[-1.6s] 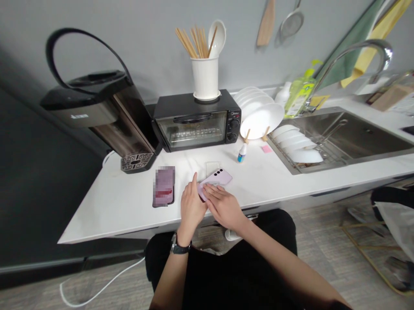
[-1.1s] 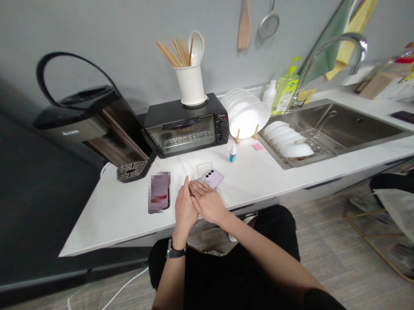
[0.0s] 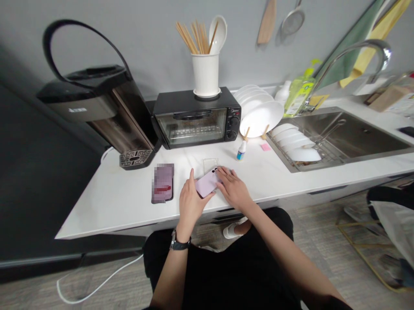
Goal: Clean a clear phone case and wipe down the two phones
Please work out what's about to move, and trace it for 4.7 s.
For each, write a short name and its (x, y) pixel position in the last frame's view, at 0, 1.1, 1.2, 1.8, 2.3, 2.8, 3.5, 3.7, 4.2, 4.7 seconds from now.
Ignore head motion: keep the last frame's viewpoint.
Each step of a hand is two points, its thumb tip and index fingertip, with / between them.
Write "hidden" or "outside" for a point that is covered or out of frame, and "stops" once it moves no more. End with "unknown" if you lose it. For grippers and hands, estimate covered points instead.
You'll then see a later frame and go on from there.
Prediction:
white cleaning wipe: hidden (220, 185) (227, 181) (235, 167) (200, 189) (214, 176) (216, 172) (205, 183) (217, 172) (196, 196)
left hand: (211, 192)/(192, 168) (205, 187)/(196, 184) (201, 186)/(194, 181) (200, 186)/(199, 183) (200, 193)/(206, 192) (206, 188)/(205, 184) (206, 188)/(207, 184) (203, 190)/(205, 186) (206, 188)/(206, 184) (199, 195)/(207, 195)
right hand: (217, 183)/(211, 172) (227, 190)/(214, 184) (236, 186)/(225, 178) (241, 169)/(234, 162) (207, 191)/(193, 186) (223, 175)/(210, 166) (223, 173)/(212, 165) (212, 186)/(198, 175) (224, 171)/(213, 165) (202, 196)/(184, 189)

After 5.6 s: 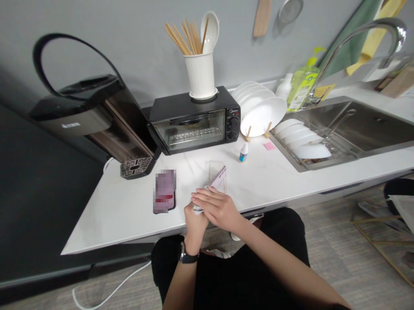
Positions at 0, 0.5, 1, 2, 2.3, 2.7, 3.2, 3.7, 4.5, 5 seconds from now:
white cleaning wipe: (199, 206) (222, 173) (208, 197) (216, 186) (216, 181) (207, 196) (214, 185) (214, 184) (215, 183) (197, 204)
left hand: (202, 202)/(207, 204) (210, 194)/(208, 191) (203, 200)/(206, 195) (208, 195)/(207, 191) (208, 195)/(209, 190) (203, 200)/(207, 193) (208, 194)/(208, 193) (206, 195)/(207, 192) (207, 195)/(208, 190) (200, 197)/(207, 199)
right hand: (205, 207)/(187, 203) (229, 175)/(218, 164) (212, 197)/(196, 194) (223, 182)/(209, 175) (223, 180)/(209, 172) (212, 196)/(195, 192) (220, 183)/(208, 173) (220, 183)/(207, 174) (221, 181)/(209, 173) (201, 203)/(187, 194)

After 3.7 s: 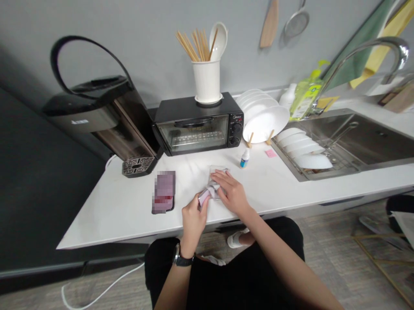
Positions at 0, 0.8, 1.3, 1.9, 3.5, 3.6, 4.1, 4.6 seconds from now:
lilac smartphone: (212, 189) (211, 191) (211, 189) (210, 189) (211, 188) (211, 187) (210, 189) (200, 180)
white cleaning wipe: (213, 189) (215, 188) (196, 208) (197, 206) (198, 206) (206, 198) (195, 212) (241, 171)
left hand: (205, 200)/(206, 197) (206, 200)/(207, 195) (199, 201)/(205, 204) (200, 203)/(206, 205) (201, 205)/(207, 204) (203, 203)/(207, 199) (200, 205)/(205, 206) (195, 189)/(190, 197)
right hand: (219, 188)/(207, 179) (221, 187)/(209, 178) (200, 208)/(187, 197) (203, 205)/(190, 194) (203, 204)/(190, 197) (211, 194)/(199, 187) (198, 209)/(184, 203) (243, 175)/(235, 168)

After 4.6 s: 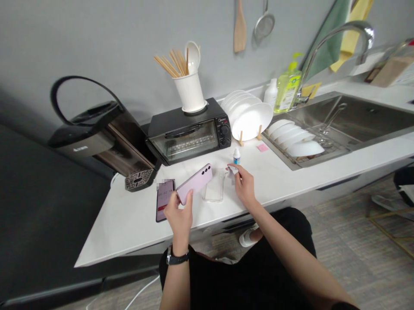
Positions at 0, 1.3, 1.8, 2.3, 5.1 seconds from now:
lilac smartphone: (195, 183) hidden (212, 176) (215, 175) hidden
white cleaning wipe: (232, 170) (205, 190) (208, 172) (204, 183) (203, 181)
right hand: (235, 172)/(227, 168) (212, 189)/(196, 184) (216, 174)/(202, 165) (213, 182)/(198, 176) (208, 182)/(196, 174)

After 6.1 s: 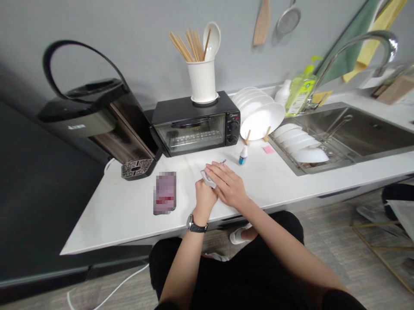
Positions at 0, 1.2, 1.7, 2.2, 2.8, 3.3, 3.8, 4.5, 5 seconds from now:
white cleaning wipe: (208, 177) (211, 173) (219, 164) (209, 175) (219, 165) (215, 171) (210, 177) (222, 167) (213, 182)
right hand: (217, 182)/(203, 171) (210, 173)/(204, 168) (225, 170)/(217, 157) (216, 175)/(205, 170) (224, 168)/(214, 161) (223, 172)/(212, 166) (216, 178)/(204, 175) (228, 167)/(218, 165) (215, 181)/(208, 181)

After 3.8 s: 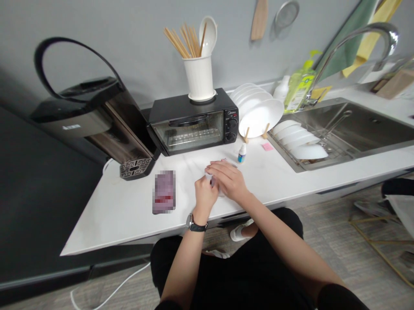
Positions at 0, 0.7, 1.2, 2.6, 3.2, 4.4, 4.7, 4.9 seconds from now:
lilac smartphone: (216, 173) (218, 173) (218, 176) (219, 184) (220, 182) (219, 185) (216, 181) (217, 181)
white cleaning wipe: (209, 176) (220, 166) (211, 181) (222, 178) (209, 194) (227, 169) (204, 195) (209, 190)
left hand: (215, 176)/(217, 178) (218, 175)/(219, 172) (215, 180)/(220, 179) (216, 191)/(217, 194) (209, 193)/(214, 196) (217, 190)/(216, 193) (206, 194)/(213, 194) (210, 192)/(216, 194)
right hand: (214, 176)/(203, 173) (227, 165)/(216, 163) (214, 179)/(207, 179) (227, 181)/(216, 174) (216, 198)/(201, 190) (230, 170)/(222, 167) (210, 199)/(195, 188) (215, 193)/(201, 184)

